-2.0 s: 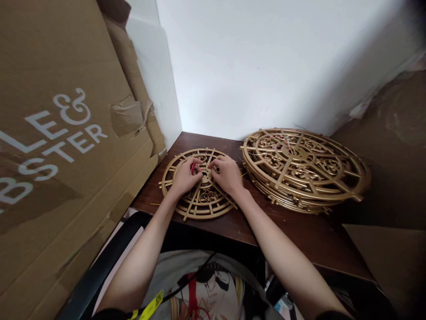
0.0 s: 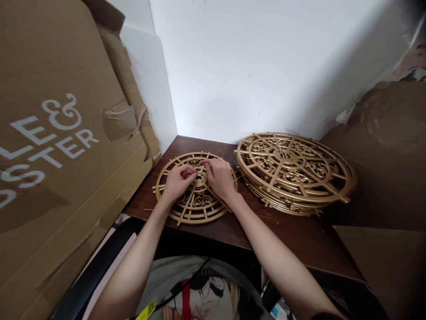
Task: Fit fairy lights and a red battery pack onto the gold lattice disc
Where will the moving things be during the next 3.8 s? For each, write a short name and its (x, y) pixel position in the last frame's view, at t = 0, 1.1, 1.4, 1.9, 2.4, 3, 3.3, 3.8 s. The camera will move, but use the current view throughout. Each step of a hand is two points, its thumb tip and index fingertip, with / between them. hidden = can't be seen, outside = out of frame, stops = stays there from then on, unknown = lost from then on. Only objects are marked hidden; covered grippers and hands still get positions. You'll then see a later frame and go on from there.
right hand: (206, 164)/(201, 164) (199, 171)/(195, 171) (197, 169)/(196, 170) (197, 168)/(196, 170) (199, 168)/(197, 170) (199, 170)/(198, 171) (198, 171)/(197, 172) (201, 169)/(199, 169)

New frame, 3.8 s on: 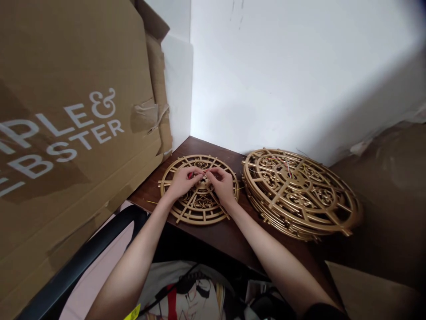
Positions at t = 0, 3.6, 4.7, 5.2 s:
left hand: (203, 175)/(204, 176) (203, 176)/(203, 178) (202, 174)/(204, 175) (198, 171)/(198, 163)
right hand: (207, 172)/(205, 172) (300, 118)/(288, 92) (203, 170)/(205, 172) (202, 172)/(202, 173)

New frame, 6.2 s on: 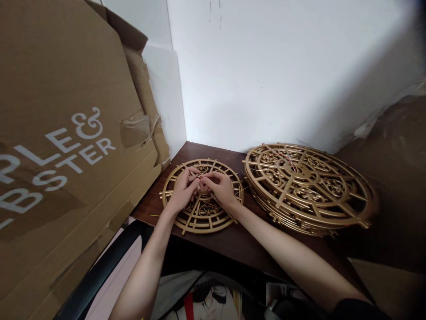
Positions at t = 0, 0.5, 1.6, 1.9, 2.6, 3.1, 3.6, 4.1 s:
red battery pack: (197, 187) (197, 187) (194, 190) (183, 201) (194, 186) stops
left hand: (201, 179)/(200, 174) (202, 180)/(199, 176) (202, 179)/(199, 178) (200, 178)/(199, 175) (200, 171)/(197, 170) stops
right hand: (202, 178)/(201, 180) (202, 178)/(201, 180) (203, 176)/(204, 179) (203, 177)/(203, 179) (191, 198)/(193, 199) (195, 195)/(198, 199) stops

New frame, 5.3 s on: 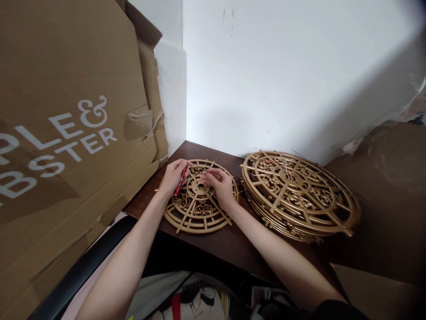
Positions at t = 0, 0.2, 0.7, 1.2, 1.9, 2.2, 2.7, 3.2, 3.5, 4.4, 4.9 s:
red battery pack: (180, 184) (180, 184) (181, 183) (180, 183) (191, 179) (191, 180) (184, 187) (189, 188) (189, 188) (176, 194) (176, 195)
thin gold fairy light wire: (197, 173) (197, 169) (195, 180) (202, 169) (212, 163) (214, 162) (213, 168) (212, 166) (212, 166) (201, 169) (197, 176)
left hand: (189, 160)/(191, 165) (190, 162)/(192, 167) (191, 163)/(193, 167) (189, 160)/(191, 165) (204, 183)/(203, 182) (203, 181)/(201, 183) (203, 176)/(199, 181) (200, 173)/(198, 178) stops
right hand: (206, 173)/(208, 172) (202, 179)/(210, 165) (195, 187)/(192, 187) (199, 179)/(201, 181) (202, 177)/(204, 179) (204, 176)/(205, 178) (208, 173)/(208, 172) (209, 172)/(208, 171) (209, 172)/(207, 172) (201, 176)/(199, 180) (197, 180)/(193, 185)

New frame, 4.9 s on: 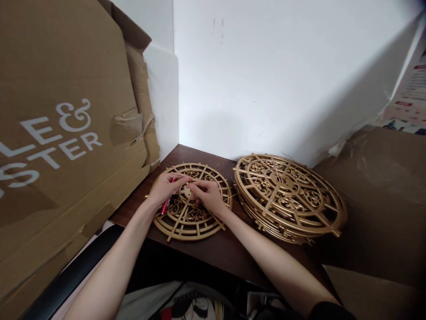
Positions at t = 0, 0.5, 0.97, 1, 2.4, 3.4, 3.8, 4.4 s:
left hand: (191, 179)/(191, 181) (193, 182)/(191, 187) (197, 190)/(196, 195) (197, 190)/(195, 195) (192, 181)/(191, 182) (193, 180)/(187, 186) (192, 180)/(189, 183) (192, 180)/(189, 182)
right hand: (189, 185)/(186, 190) (195, 179)/(192, 180) (192, 181)/(190, 183) (192, 182)/(189, 183) (191, 183)/(190, 185) stops

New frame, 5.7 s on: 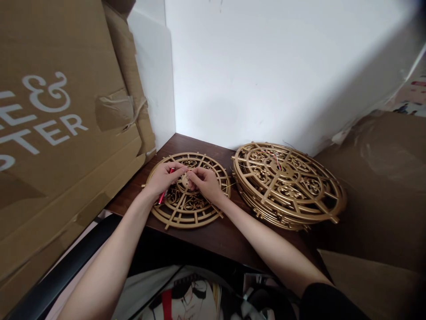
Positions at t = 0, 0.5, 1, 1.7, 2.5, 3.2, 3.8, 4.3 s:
red battery pack: (164, 191) (168, 184) (173, 187) (182, 189) (181, 188) (182, 189) (181, 189) (179, 192)
thin gold fairy light wire: (187, 170) (188, 166) (187, 159) (196, 167) stops
left hand: (190, 170)/(187, 175) (188, 163)/(187, 167) (174, 152)/(176, 157) (187, 172)/(186, 164) (194, 170)/(187, 165) (195, 172)/(191, 164) stops
right hand: (188, 172)/(189, 181) (187, 167)/(186, 171) (191, 160)/(191, 163) (198, 163)/(198, 165) (196, 166)/(195, 168) stops

